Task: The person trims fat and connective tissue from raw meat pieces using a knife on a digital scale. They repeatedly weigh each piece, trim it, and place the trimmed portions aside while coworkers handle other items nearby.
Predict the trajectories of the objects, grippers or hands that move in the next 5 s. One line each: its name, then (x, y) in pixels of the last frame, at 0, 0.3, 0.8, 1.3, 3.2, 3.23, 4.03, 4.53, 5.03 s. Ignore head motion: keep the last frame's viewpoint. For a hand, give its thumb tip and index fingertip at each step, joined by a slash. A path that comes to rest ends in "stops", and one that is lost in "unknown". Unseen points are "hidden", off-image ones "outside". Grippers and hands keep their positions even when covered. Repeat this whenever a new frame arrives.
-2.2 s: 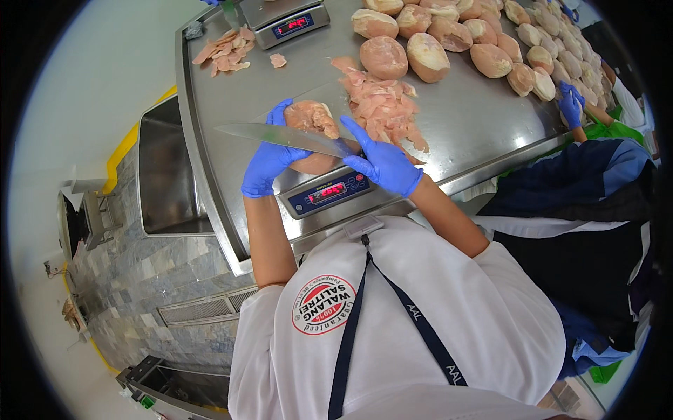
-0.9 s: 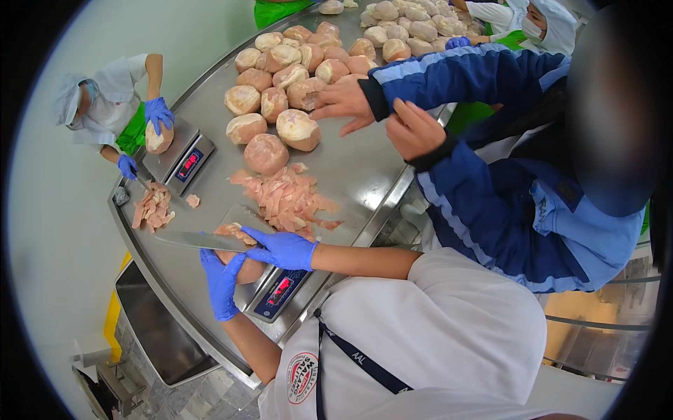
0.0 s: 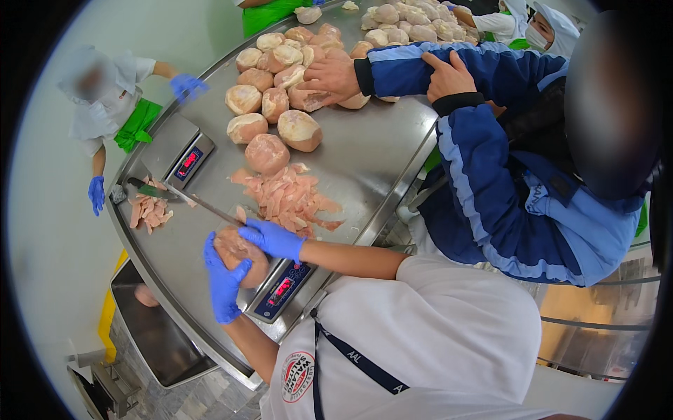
large knife with black handle: (216, 211) (223, 213) (244, 244) (221, 207) (234, 268) (232, 271) (199, 237) (226, 243) (220, 196)
round piece of raw meat: (242, 255) (247, 259) (252, 253) (265, 258) (242, 254) (242, 254) (247, 256) (252, 245) (261, 242)
left hand: (250, 261)/(212, 235) (255, 265)/(217, 240) (261, 253)/(219, 234) (274, 266)/(237, 232) (222, 252)/(209, 237) (223, 253)/(210, 237) (232, 251)/(214, 239) (254, 244)/(227, 233) (264, 246)/(231, 227)
right hand: (240, 236)/(236, 216) (249, 236)/(254, 223) (288, 252)/(284, 221) (247, 221)/(247, 206) (278, 259)/(257, 219) (274, 260)/(253, 221) (232, 248)/(229, 222) (270, 248)/(261, 213) (252, 212)/(249, 195)

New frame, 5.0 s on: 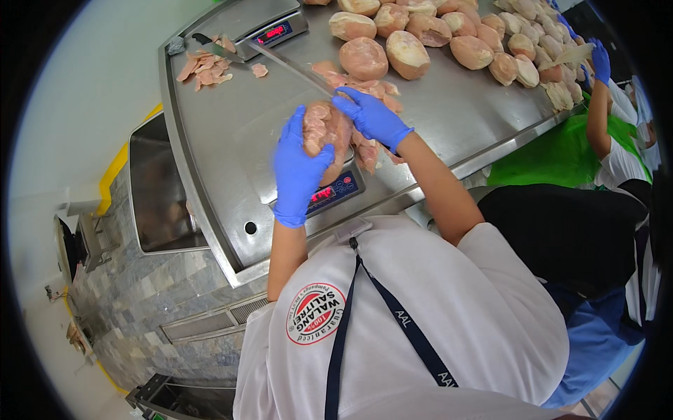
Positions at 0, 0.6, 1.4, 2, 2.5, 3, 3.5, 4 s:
large knife with black handle: (303, 73) (307, 101) (286, 120) (295, 147) (282, 108) (291, 127) (282, 104) (306, 135)
round piece of raw meat: (326, 139) (304, 139) (304, 142) (309, 135) (309, 135) (307, 138) (303, 143) (303, 134)
left hand: (328, 144)/(300, 109) (312, 153)/(274, 118) (304, 156)/(269, 117) (285, 112)/(293, 101) (275, 104)/(290, 100) (291, 112)/(296, 101) (282, 115)/(263, 105) (315, 145)/(279, 104)
right hand: (332, 103)/(333, 87) (351, 124)/(347, 103) (338, 138)/(331, 108) (344, 164)/(341, 125) (321, 142)/(331, 115) (326, 150)/(324, 111) (319, 135)/(319, 107) (350, 161)/(350, 123)

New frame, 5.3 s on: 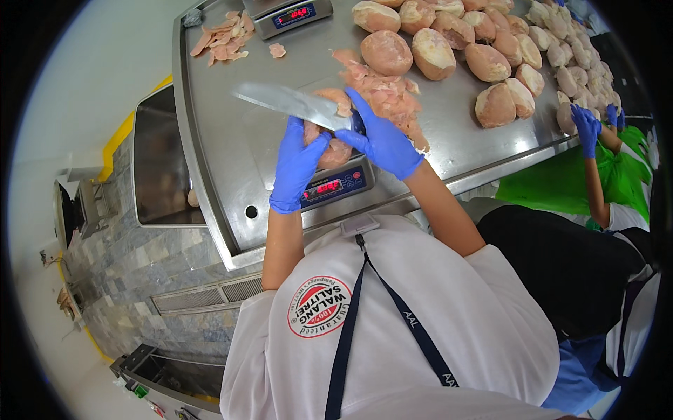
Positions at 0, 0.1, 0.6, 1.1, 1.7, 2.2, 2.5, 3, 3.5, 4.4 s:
large knife with black handle: (305, 107) (293, 88) (338, 69) (335, 81) (321, 80) (303, 113) (294, 141) (306, 163) (277, 152) (268, 123)
round piece of raw meat: (328, 129) (327, 128) (319, 130) (297, 119) (302, 121) (303, 128) (305, 121) stops
left hand: (328, 134)/(301, 101) (326, 134)/(298, 100) (300, 133)/(296, 113) (285, 117)/(265, 101) (304, 127)/(281, 100) (248, 125)/(260, 109) (263, 89)/(287, 85) (270, 87)/(299, 85) (275, 91)/(296, 85) (281, 94)/(288, 83)
right hand: (340, 134)/(351, 89) (334, 121)/(340, 86) (350, 92)/(338, 95) (346, 124)/(345, 104) (365, 121)/(371, 78) (354, 131)/(356, 88) (347, 145)/(340, 90) (358, 164)/(351, 109) (326, 158)/(332, 103) (316, 141)/(327, 95)

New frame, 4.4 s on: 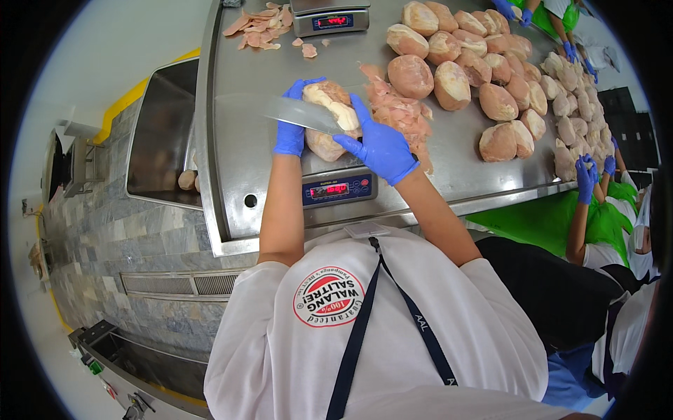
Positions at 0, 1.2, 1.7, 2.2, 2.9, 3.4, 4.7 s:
large knife with black handle: (294, 113) (345, 46) (353, 124) (303, 126) (389, 87) (386, 103) (357, 110)
round piece of raw meat: (329, 119) (348, 144) (353, 136) (346, 134) (343, 137) (322, 127) (319, 132)
left hand: (312, 90)/(320, 82) (311, 86)/(330, 89) (363, 146)/(325, 95) (351, 142)/(328, 96) (342, 134)/(335, 103) (316, 114)/(292, 101) (338, 125)/(308, 97)
right hand: (337, 141)/(355, 101) (353, 79)/(369, 65) (381, 148)/(393, 110) (354, 146)/(359, 104) (378, 122)/(379, 103) (400, 147)/(400, 110) (384, 144)/(371, 107)

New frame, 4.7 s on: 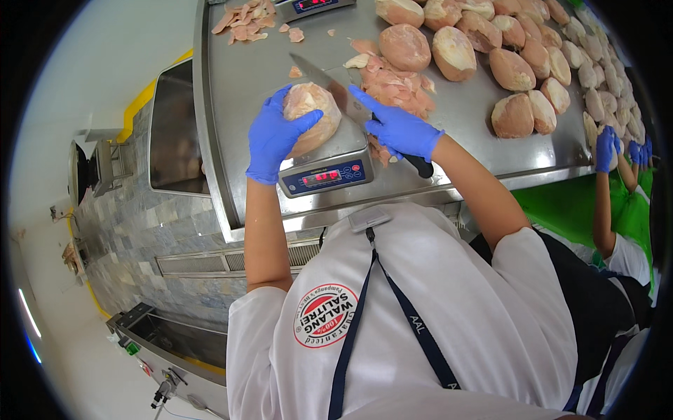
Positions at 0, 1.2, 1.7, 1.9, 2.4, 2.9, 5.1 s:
large knife with black handle: (339, 94) (325, 89) (319, 79) (316, 74) (365, 104) (350, 80) (318, 72)
round piece of raw meat: (310, 119) (320, 122) (323, 122) (323, 120) (322, 119) (312, 123) (311, 104)
left hand: (318, 114)/(290, 88) (332, 128)/(296, 98) (337, 121)/(302, 98) (339, 118)/(303, 98) (335, 120)/(302, 99) (323, 122)/(307, 95) (338, 116)/(299, 82)
right hand: (371, 127)/(355, 90) (376, 134)/(341, 96) (370, 130)/(340, 85) (358, 110)/(331, 72) (382, 128)/(367, 92) (341, 125)/(350, 91) (362, 118)/(331, 77)

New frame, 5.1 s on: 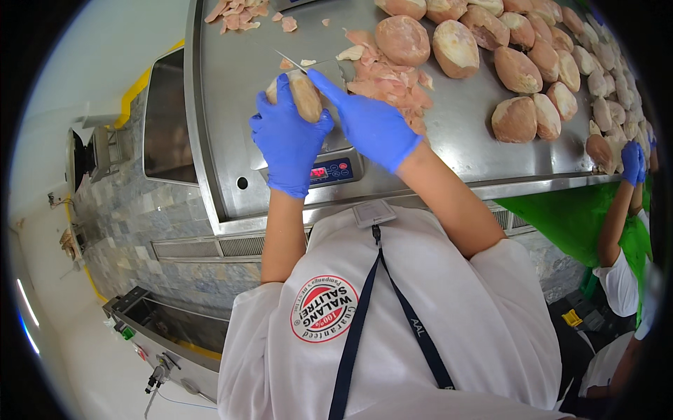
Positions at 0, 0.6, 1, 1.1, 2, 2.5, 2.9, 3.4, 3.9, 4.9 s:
large knife with black handle: (303, 69) (282, 56) (326, 85) (345, 71) (348, 78) (320, 80) (311, 65) (334, 93) (309, 105) (271, 61)
round piece of raw meat: (298, 101) (294, 103) (299, 107) (302, 109) (310, 99) (314, 102) (314, 103) (306, 100) stops
left hand: (325, 114)/(286, 78) (317, 118)/(280, 84) (317, 129)/(284, 77) (316, 135)/(273, 74) (332, 112)/(286, 79) (330, 117)/(294, 80) (330, 117)/(297, 81) (316, 117)/(291, 77) (316, 123)/(284, 85) (308, 126)/(288, 81)
right hand: (350, 117)/(316, 75) (323, 103)/(303, 62) (357, 122)/(343, 85) (368, 112)/(355, 73) (382, 121)/(362, 77) (357, 119)/(337, 83) (367, 131)/(341, 85) (355, 136)/(339, 97) (389, 149)/(349, 127) (321, 87)/(285, 62)

